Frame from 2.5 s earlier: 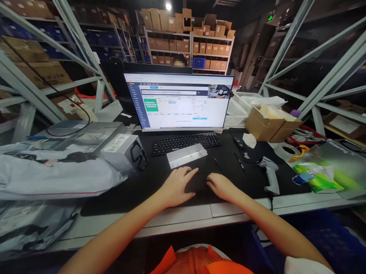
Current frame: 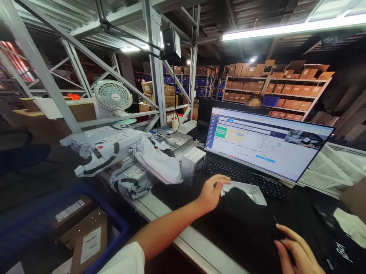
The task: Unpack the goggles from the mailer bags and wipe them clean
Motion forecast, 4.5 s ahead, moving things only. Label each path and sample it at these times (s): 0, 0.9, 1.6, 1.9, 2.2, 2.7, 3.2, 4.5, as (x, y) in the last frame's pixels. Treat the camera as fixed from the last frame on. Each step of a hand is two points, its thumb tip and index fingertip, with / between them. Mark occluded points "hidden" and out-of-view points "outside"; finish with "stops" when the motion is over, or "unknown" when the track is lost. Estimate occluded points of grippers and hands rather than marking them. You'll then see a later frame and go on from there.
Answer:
black Wakening goggles case: (249, 225) (255, 176) (239, 158) (244, 167) (240, 165) (248, 185) (241, 187) (238, 206)
open silver inner box tray: (249, 192) (249, 192) (249, 192) (249, 192) (249, 192) (249, 192) (249, 192) (238, 208)
left hand: (224, 179)/(232, 182) (234, 160)/(238, 150) (222, 151)/(225, 152) (227, 154)/(227, 155) (224, 152)/(225, 154) (235, 172)/(238, 174) (231, 184)/(236, 177) (221, 178)/(229, 178)

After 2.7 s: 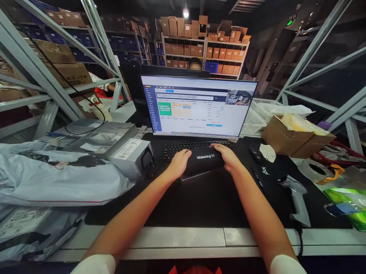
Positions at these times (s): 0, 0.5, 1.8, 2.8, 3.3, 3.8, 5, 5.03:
black Wakening goggles case: (204, 159) (199, 162) (199, 183) (190, 183) hidden hidden hidden hidden
open silver inner box tray: (203, 172) (203, 172) (194, 191) (193, 193) (193, 186) (204, 188) hidden hidden
silver box sleeve with goggles picture: (133, 158) (133, 158) (133, 158) (134, 157) (167, 152) (169, 161) (182, 171) (181, 170)
left hand: (189, 152)/(193, 152) (189, 163)/(193, 154) (175, 165)/(185, 160) (141, 163)/(122, 150) (146, 150)/(149, 151) (153, 159)/(144, 156) (170, 170)/(162, 162) (169, 169)/(160, 161)
right hand: (214, 145)/(210, 144) (208, 153)/(207, 148) (227, 166)/(227, 159) (193, 198)/(186, 173) (205, 187)/(221, 166) (200, 187)/(201, 169) (201, 178)/(213, 163) (199, 177)/(211, 162)

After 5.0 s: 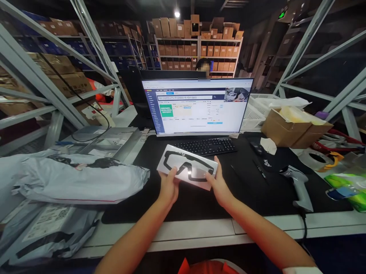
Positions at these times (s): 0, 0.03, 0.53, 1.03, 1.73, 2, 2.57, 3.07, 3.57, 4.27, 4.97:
silver box sleeve with goggles picture: (188, 168) (187, 168) (196, 176) (199, 177) (200, 178) (202, 173) (201, 169) (196, 159) (188, 163) (197, 165) (197, 166)
gray handheld barcode scanner: (300, 187) (300, 187) (300, 187) (300, 187) (300, 187) (300, 187) (300, 187) (295, 188) (290, 195) (278, 210) (261, 197)
left hand: (177, 168)/(168, 161) (175, 167)/(166, 160) (181, 172)/(174, 156) (191, 177)/(182, 165) (163, 175)/(173, 157) (183, 205)/(178, 161) (198, 194)/(191, 166) (190, 182)/(175, 158) (187, 178)/(187, 167) (186, 175)/(175, 157) (186, 182)/(178, 158)
right hand: (206, 173)/(216, 158) (204, 172)/(214, 158) (213, 174)/(216, 158) (211, 173)/(219, 157) (220, 165)/(213, 159) (220, 165)/(208, 167) (207, 172)/(199, 180) (297, 182)/(298, 184) unknown

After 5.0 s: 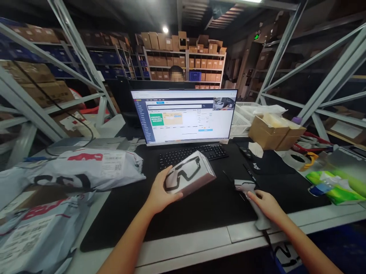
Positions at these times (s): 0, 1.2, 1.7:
gray handheld barcode scanner: (253, 199) (246, 193) (246, 193)
left hand: (179, 192)/(170, 167) (179, 193)/(180, 173) (180, 194)/(180, 173)
right hand: (245, 191)/(247, 196) (242, 154)/(241, 148) (243, 154)/(242, 148)

